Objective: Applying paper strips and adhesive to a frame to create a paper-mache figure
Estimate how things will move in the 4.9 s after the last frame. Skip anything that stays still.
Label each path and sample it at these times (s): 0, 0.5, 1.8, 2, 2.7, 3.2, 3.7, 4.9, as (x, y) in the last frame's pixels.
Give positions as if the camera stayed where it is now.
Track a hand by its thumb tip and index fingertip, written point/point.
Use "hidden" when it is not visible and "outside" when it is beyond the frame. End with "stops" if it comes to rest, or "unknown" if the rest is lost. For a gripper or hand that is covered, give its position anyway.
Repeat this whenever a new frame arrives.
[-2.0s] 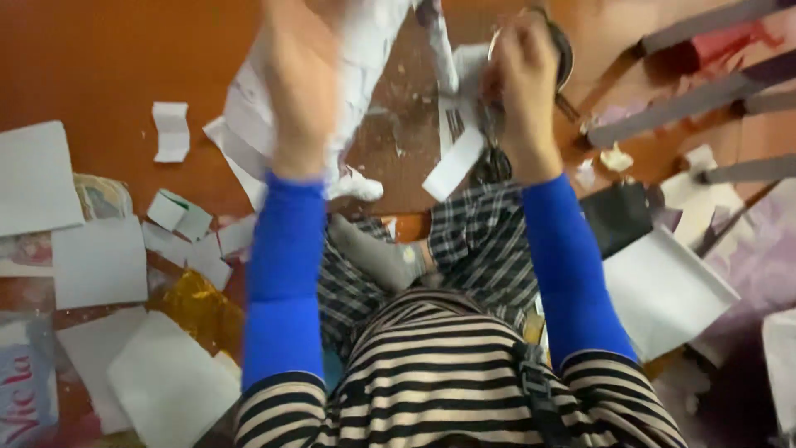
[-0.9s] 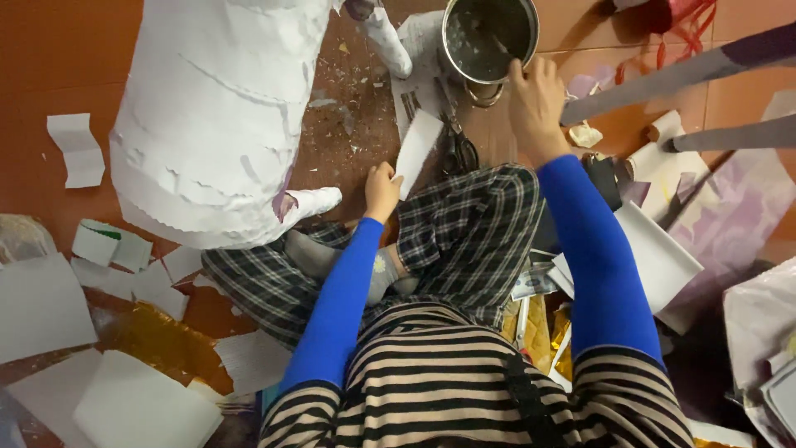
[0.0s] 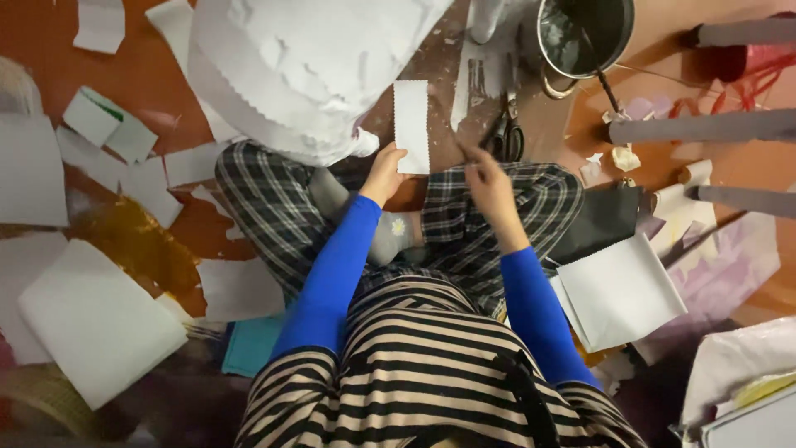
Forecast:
paper-mache horse figure: (311, 68) (311, 68) (311, 68) (311, 68) (311, 68) (311, 68) outside (353, 17)
short white paper strip: (412, 126) (413, 127) (438, 121) (459, 127) (561, 59) hidden hidden hidden
thin glue brush: (460, 143) (433, 164) (582, 85) stops
left hand: (410, 147)/(410, 137) (408, 144)/(409, 138) (423, 114)/(430, 106) (450, 102)/(451, 99) (516, 19)/(518, 11) unknown
right hand: (473, 161)/(470, 147) (456, 200)/(452, 185) (507, 135)/(492, 107) (470, 147)/(467, 142) (542, 87)/(566, 52) unknown

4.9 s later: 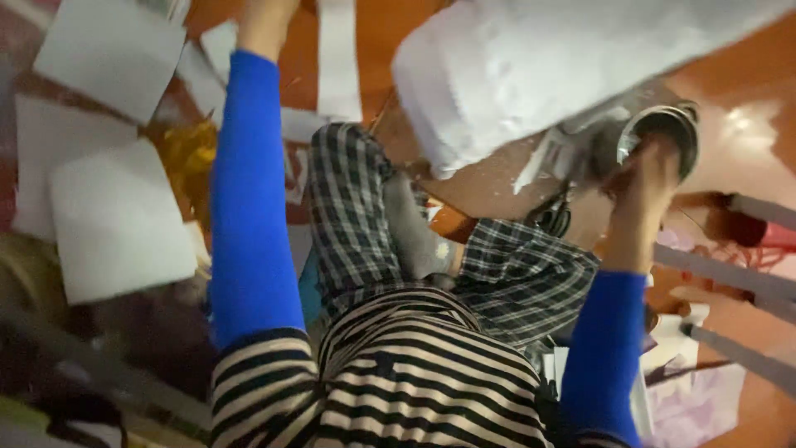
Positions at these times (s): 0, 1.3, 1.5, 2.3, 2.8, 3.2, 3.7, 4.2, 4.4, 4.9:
black pinking shears: (553, 209) (553, 209) (553, 209) (553, 209) (547, 203) (547, 202) (564, 301) (565, 308) (559, 303) (595, 261)
long white paper strip: hidden (325, 122) (385, 233) (566, 287) (579, 250) (562, 213) (564, 223) (564, 257) (559, 258) (567, 254)
left hand: (290, 23)/(298, 33) (327, 117)/(314, 93) (384, 200)/(384, 179) (512, 180)/(525, 154) (530, 186)/(534, 170) (533, 184)/(539, 162) (537, 198)/(552, 167) (534, 237)/(554, 219) (529, 240)/(544, 227) (534, 235)/(548, 216)
right hand: (655, 155)/(646, 151) (436, 241)/(431, 222) (452, 245)/(445, 244) (519, 236)/(515, 214) (539, 210)/(569, 189) (551, 190)/(546, 192) (542, 342)/(530, 282) (570, 341)/(526, 297) (545, 333)/(522, 289) (552, 248)/(598, 229)

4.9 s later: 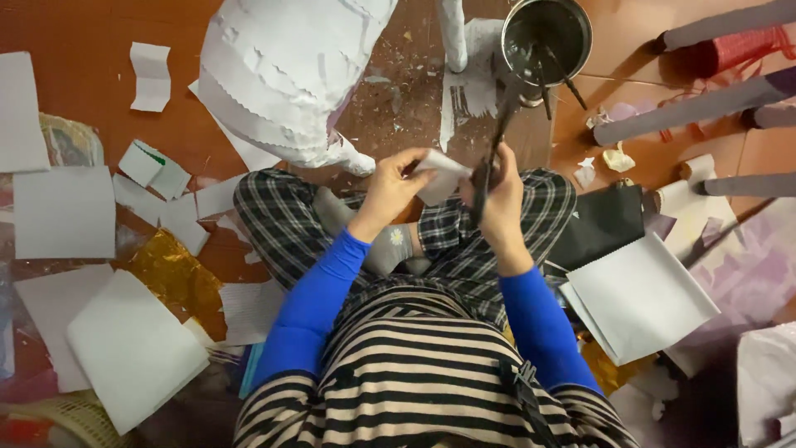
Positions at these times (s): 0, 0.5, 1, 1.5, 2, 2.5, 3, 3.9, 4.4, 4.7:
thin glue brush: (544, 91) (544, 91) (544, 91) (544, 91) (544, 91) (544, 91) (539, 81) (476, 127) (423, 116) (411, 143)
black pinking shears: (488, 168) (426, 249) (472, 215) (478, 210) (472, 208) (493, 113) (499, 134) stops
long white paper strip: (438, 175) (415, 168) (405, 171) (401, 169) (421, 181) (410, 164) (434, 153) (449, 141) stops
left hand: (439, 175)/(438, 152) (437, 158)/(433, 146) (418, 173)/(420, 139) (408, 170)/(414, 141) (415, 189)/(428, 171) (408, 155)/(394, 140) (420, 158)/(400, 138) (394, 164)/(395, 162) (416, 173)/(407, 178) (416, 174)/(409, 179)
right hand: (458, 178)/(487, 137) (425, 249)/(420, 222) (464, 253)/(456, 205) (477, 248)/(458, 208) (479, 238)/(450, 215) (484, 143)/(498, 115) (533, 111)/(531, 99) (489, 157)/(483, 155) (446, 165)/(439, 140) (444, 186)/(432, 162)

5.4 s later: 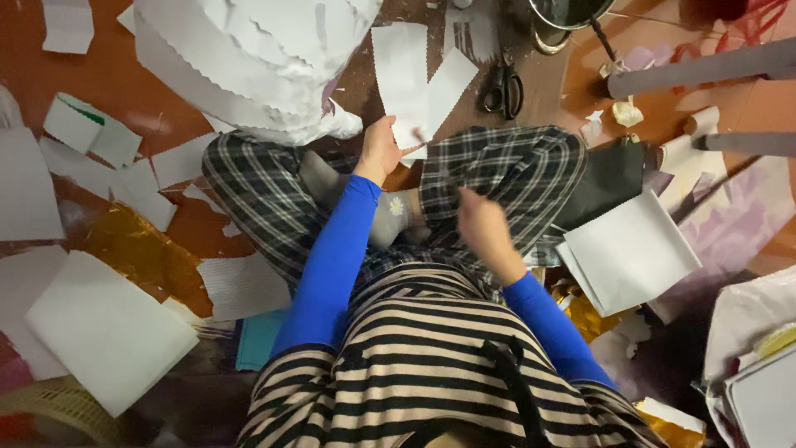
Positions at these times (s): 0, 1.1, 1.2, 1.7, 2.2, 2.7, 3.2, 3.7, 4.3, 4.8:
paper-mache horse figure: (255, 60) (255, 60) (255, 60) (255, 60) (255, 60) (255, 60) outside outside outside outside
thin glue brush: (442, 164) (592, 39) stops
wide zigzag-edged white paper strip: (402, 85) (505, 35) (526, 1) hidden hidden hidden hidden hidden hidden hidden
left hand: (396, 111)/(393, 116) (489, 39)/(494, 26) outside unknown
right hand: (459, 206)/(455, 195) (499, 74)/outside (499, 66)/outside unknown

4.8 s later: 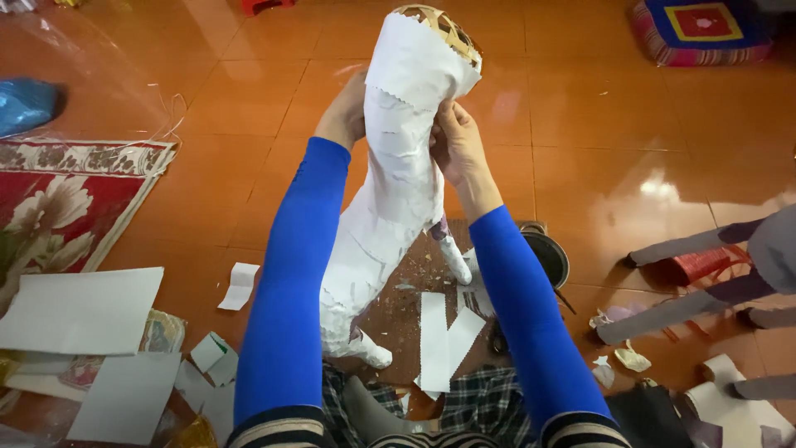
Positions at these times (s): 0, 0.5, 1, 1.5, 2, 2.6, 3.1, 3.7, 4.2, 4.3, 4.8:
paper-mache horse figure: (392, 199) (390, 199) (393, 206) (381, 207) (382, 191) (445, 236) (433, 201) (349, 261) stops
thin glue brush: (546, 290) (546, 290) (546, 290) (546, 290) (546, 290) (546, 290) (546, 290) (546, 290) (546, 290) (543, 284) (533, 261)
left hand: (371, 60)/(379, 51) (363, 52)/(400, 80) (355, 63)/(400, 86) (293, 317)/(295, 305) (380, 295)/(361, 285) (398, 302)/(383, 284) (393, 293)/(378, 271) (317, 267)/(301, 210) (334, 278)/(286, 215) (317, 275)/(271, 224) (398, 320)/(394, 310)
right hand: (441, 98)/(437, 112) (463, 76)/(491, 55) (488, 70)/(500, 64) (444, 226)/(439, 191) (427, 241)/(434, 224) (419, 310)/(428, 285) (435, 297)/(444, 267) (456, 262)/(460, 179) (474, 279)/(470, 211) (485, 258)/(485, 214) (531, 275)/(532, 269)

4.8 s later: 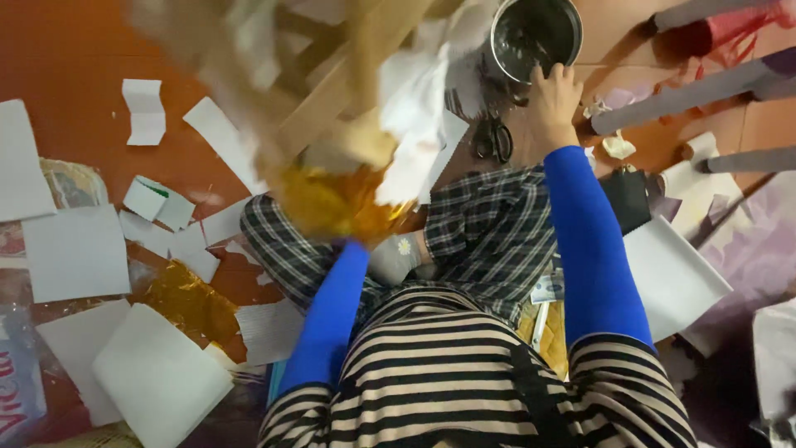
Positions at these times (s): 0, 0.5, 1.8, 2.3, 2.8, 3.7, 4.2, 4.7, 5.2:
thin glue brush: (544, 62) (496, 103) (377, 141) (417, 224) (393, 162) (411, 192) (523, 78) (532, 219) (532, 219)
narrow zigzag-edged white paper strip: hidden hidden (368, 168) (372, 163) (374, 170) (369, 190) (351, 178) (376, 282) hidden
left hand: (376, 164)/(369, 151) (392, 162)/(383, 157) (386, 193)/(390, 192) (376, 189)/(380, 190) (381, 190)/(385, 190) (369, 188)/(367, 183) (353, 160)/(350, 157) (382, 244)/(378, 220) outside
right hand: (537, 83)/(539, 75) (496, 138)/(504, 120) (408, 181)/(397, 161) (443, 257)/(437, 246) (413, 192)/(407, 175) (424, 208)/(421, 186) (514, 112)/(518, 89) (396, 239)/(399, 243) outside/(767, 19)

